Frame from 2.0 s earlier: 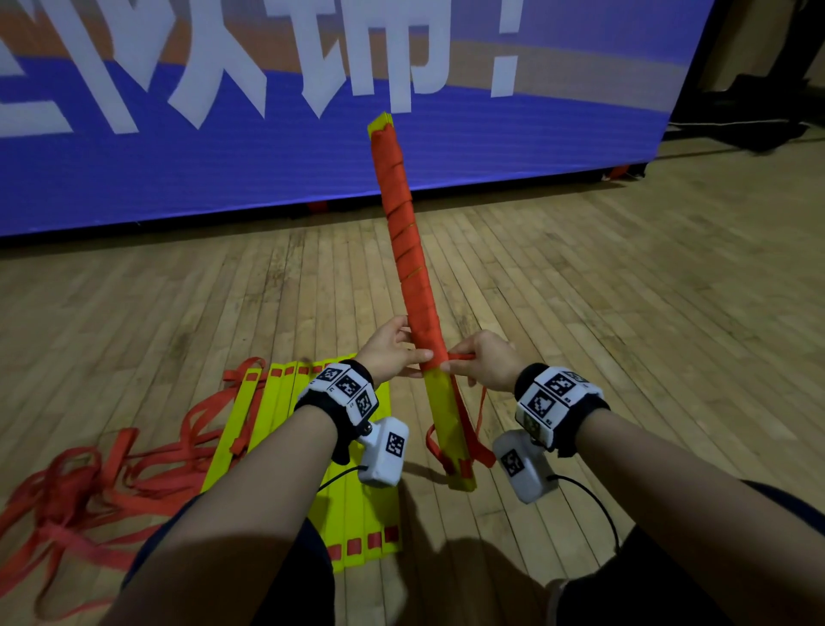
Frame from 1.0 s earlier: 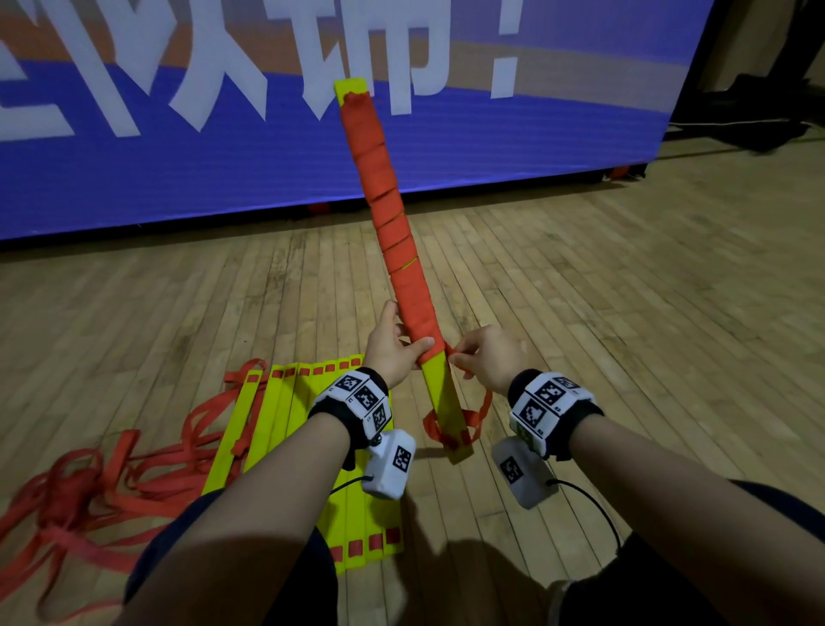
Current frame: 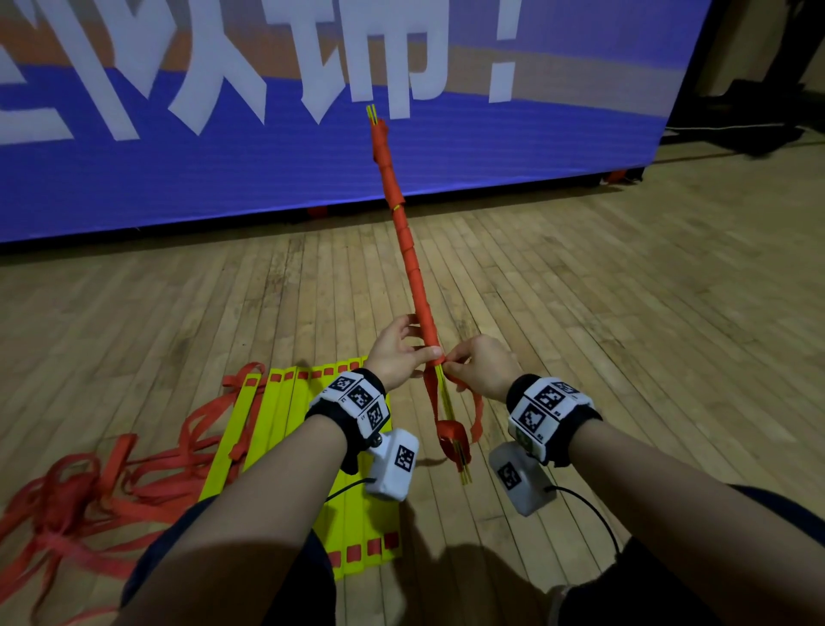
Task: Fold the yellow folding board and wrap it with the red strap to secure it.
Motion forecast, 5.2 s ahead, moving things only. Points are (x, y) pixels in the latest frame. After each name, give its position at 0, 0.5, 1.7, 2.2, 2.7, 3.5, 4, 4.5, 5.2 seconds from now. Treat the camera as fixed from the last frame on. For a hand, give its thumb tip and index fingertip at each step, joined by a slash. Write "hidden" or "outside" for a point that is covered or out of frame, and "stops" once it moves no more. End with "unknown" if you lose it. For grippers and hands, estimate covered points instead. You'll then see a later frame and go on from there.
yellow folded board wrapped in red strap: (418, 290) (418, 270) (396, 264) (400, 253) (388, 252) (405, 264) (408, 263) (395, 256) (404, 270)
right hand: (444, 359)/(442, 371) (433, 367)/(445, 376) (449, 361)/(448, 372) (448, 360)/(447, 373) (437, 366)/(445, 375) (437, 362)/(451, 372) (436, 373)/(451, 372) (435, 373)/(445, 379) (446, 360)/(447, 378)

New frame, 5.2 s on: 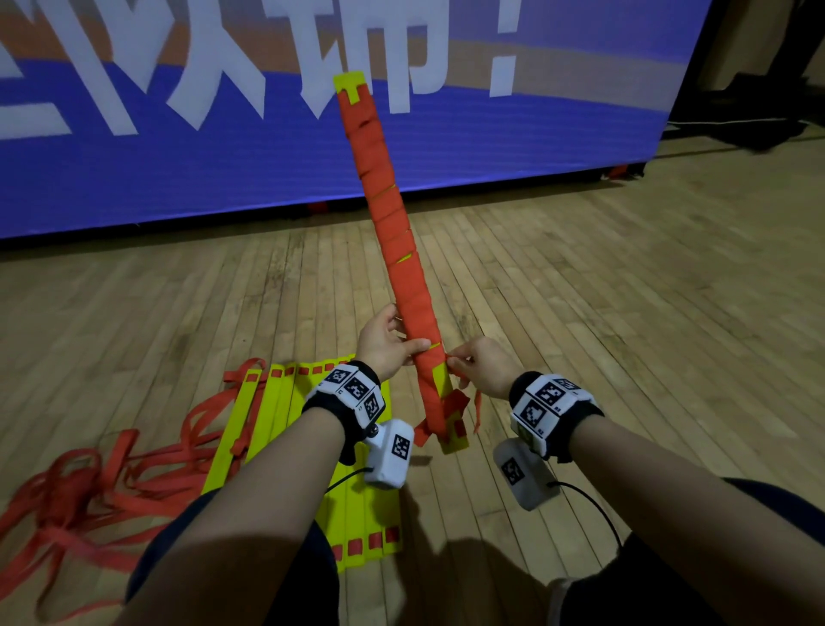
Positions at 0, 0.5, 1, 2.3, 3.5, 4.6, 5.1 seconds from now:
yellow folded board wrapped in red strap: (405, 265) (394, 255) (406, 262) (370, 233) (393, 246) (407, 240) (394, 263)
left hand: (430, 341)/(416, 315) (435, 337)/(415, 311) (438, 349)/(434, 314) (445, 334)/(404, 295) (440, 340)/(413, 310) (433, 346)/(421, 312) (427, 332)/(406, 312)
right hand: (446, 355)/(447, 372) (426, 372)/(452, 377) (442, 359)/(461, 367) (443, 360)/(446, 365) (431, 369)/(451, 377) (443, 368)/(446, 370) (449, 349)/(443, 356)

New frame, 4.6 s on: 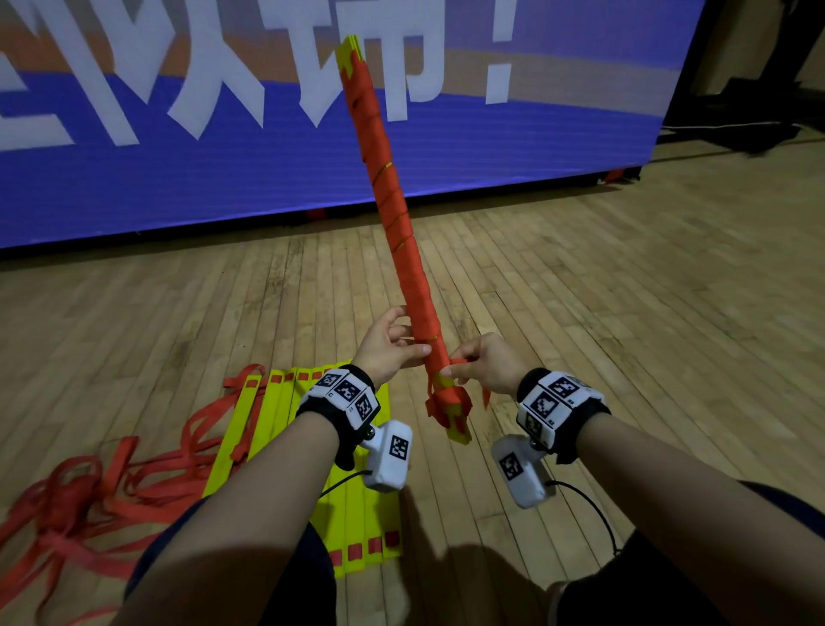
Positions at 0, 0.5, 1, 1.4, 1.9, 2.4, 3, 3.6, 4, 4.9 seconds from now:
yellow folded board wrapped in red strap: (404, 245) (391, 268) (402, 263) (406, 260) (410, 259) (401, 269) (405, 255) (418, 260) (421, 265) (407, 264)
right hand: (440, 371)/(444, 373) (446, 353)/(440, 360) (429, 369)/(439, 367) (434, 371)/(445, 369) (436, 373)/(443, 371) (443, 367)/(441, 367) (452, 352)/(452, 373) (444, 376)/(439, 375) (444, 367)/(440, 365) (433, 379)/(439, 376)

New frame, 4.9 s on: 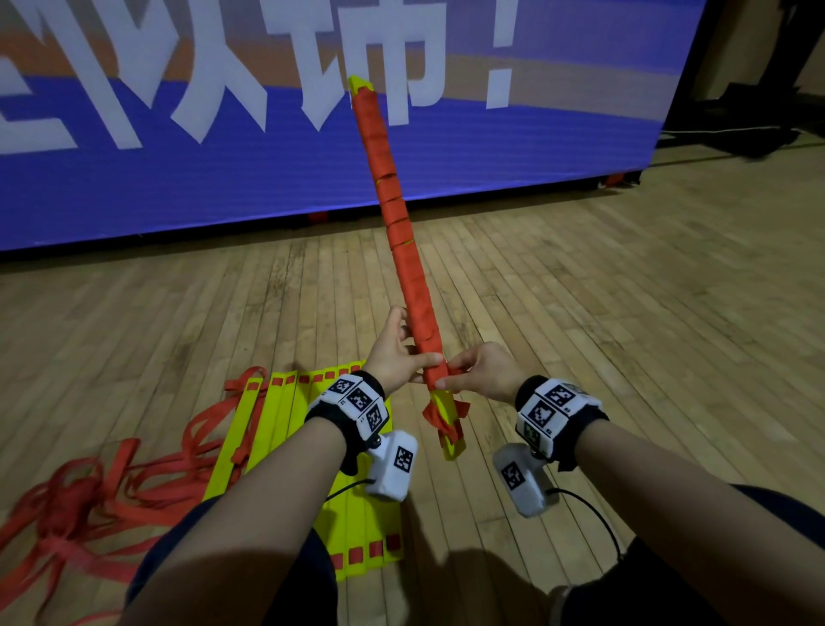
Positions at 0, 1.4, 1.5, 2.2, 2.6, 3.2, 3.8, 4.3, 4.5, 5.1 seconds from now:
yellow folded board wrapped in red strap: (409, 267) (385, 243) (374, 240) (361, 241) (369, 245) (373, 239) (375, 193) (393, 140) (397, 85) outside
left hand: (442, 355)/(419, 324) (439, 356)/(412, 323) (438, 353)/(408, 317) (434, 346)/(398, 309) (441, 347)/(407, 313) (442, 330)/(410, 299) (407, 255)/(396, 228) (404, 178)/(400, 157) (410, 123)/(403, 110) outside
right hand: (435, 382)/(441, 379) (450, 377)/(440, 379) (453, 374)/(442, 375) (449, 358)/(448, 381) (446, 374)/(450, 372) (441, 362)/(442, 356) (426, 283)/(427, 278) (419, 204)/(419, 199) (424, 148)/(425, 143) outside

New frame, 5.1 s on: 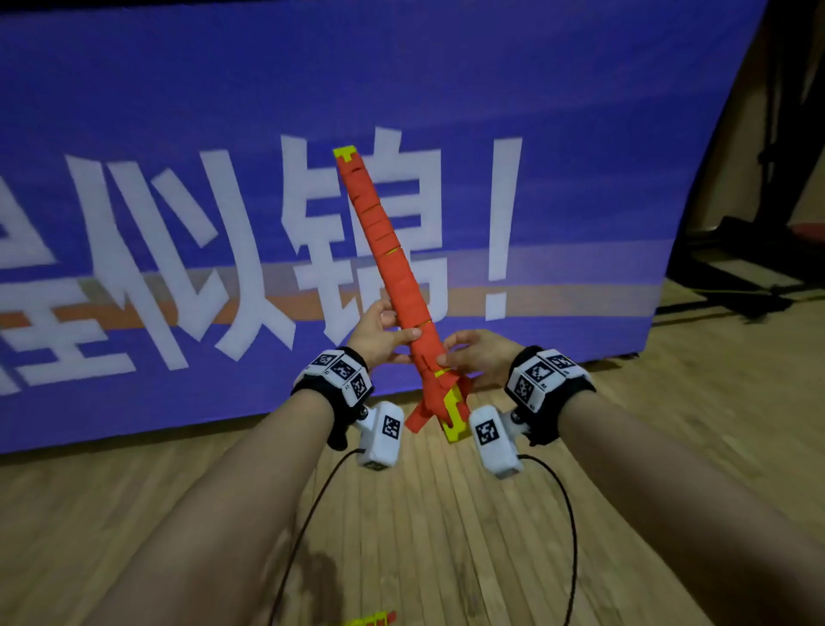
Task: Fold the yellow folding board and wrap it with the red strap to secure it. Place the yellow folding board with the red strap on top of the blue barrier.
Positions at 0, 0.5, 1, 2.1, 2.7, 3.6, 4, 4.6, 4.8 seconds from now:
yellow folded board wrapped in red strap: (404, 292) (412, 121) (364, 30) outside outside outside stops
left hand: (418, 330)/(405, 309) (422, 154)/(414, 152) (376, 68)/(368, 60) (334, 14)/(328, 9) outside outside outside (346, 6)/(349, 11) (347, 28)/(350, 36)
right hand: (437, 361)/(445, 352) (446, 196)/(451, 187) (396, 100)/(402, 95) (373, 38)/(375, 35) outside outside outside (362, 6)/(362, 9) (360, 28)/(359, 32)

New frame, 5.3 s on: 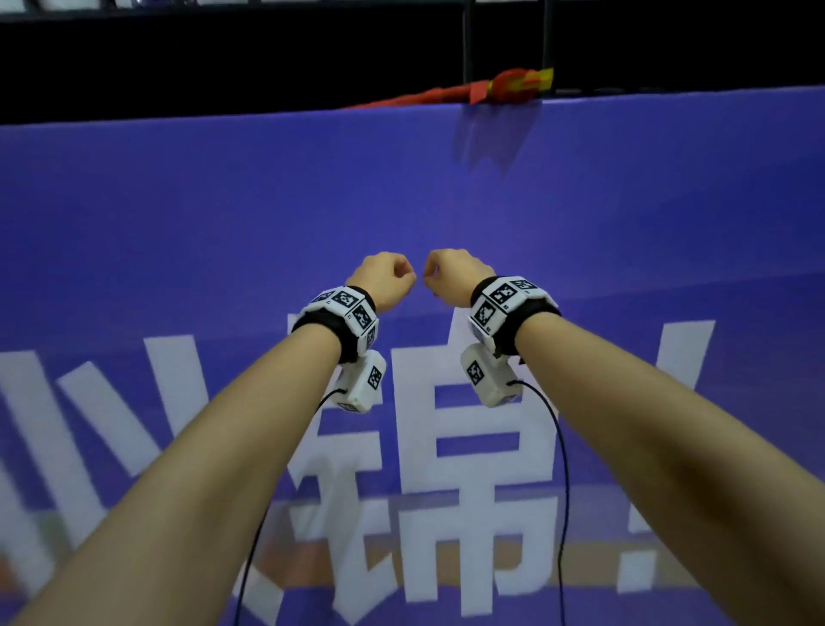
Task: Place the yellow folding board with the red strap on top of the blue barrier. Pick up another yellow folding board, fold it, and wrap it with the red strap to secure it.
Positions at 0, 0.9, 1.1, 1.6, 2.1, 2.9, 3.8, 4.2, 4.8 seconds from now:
left hand: (407, 281)/(412, 287) outside outside unknown
right hand: (435, 275)/(428, 280) outside outside unknown

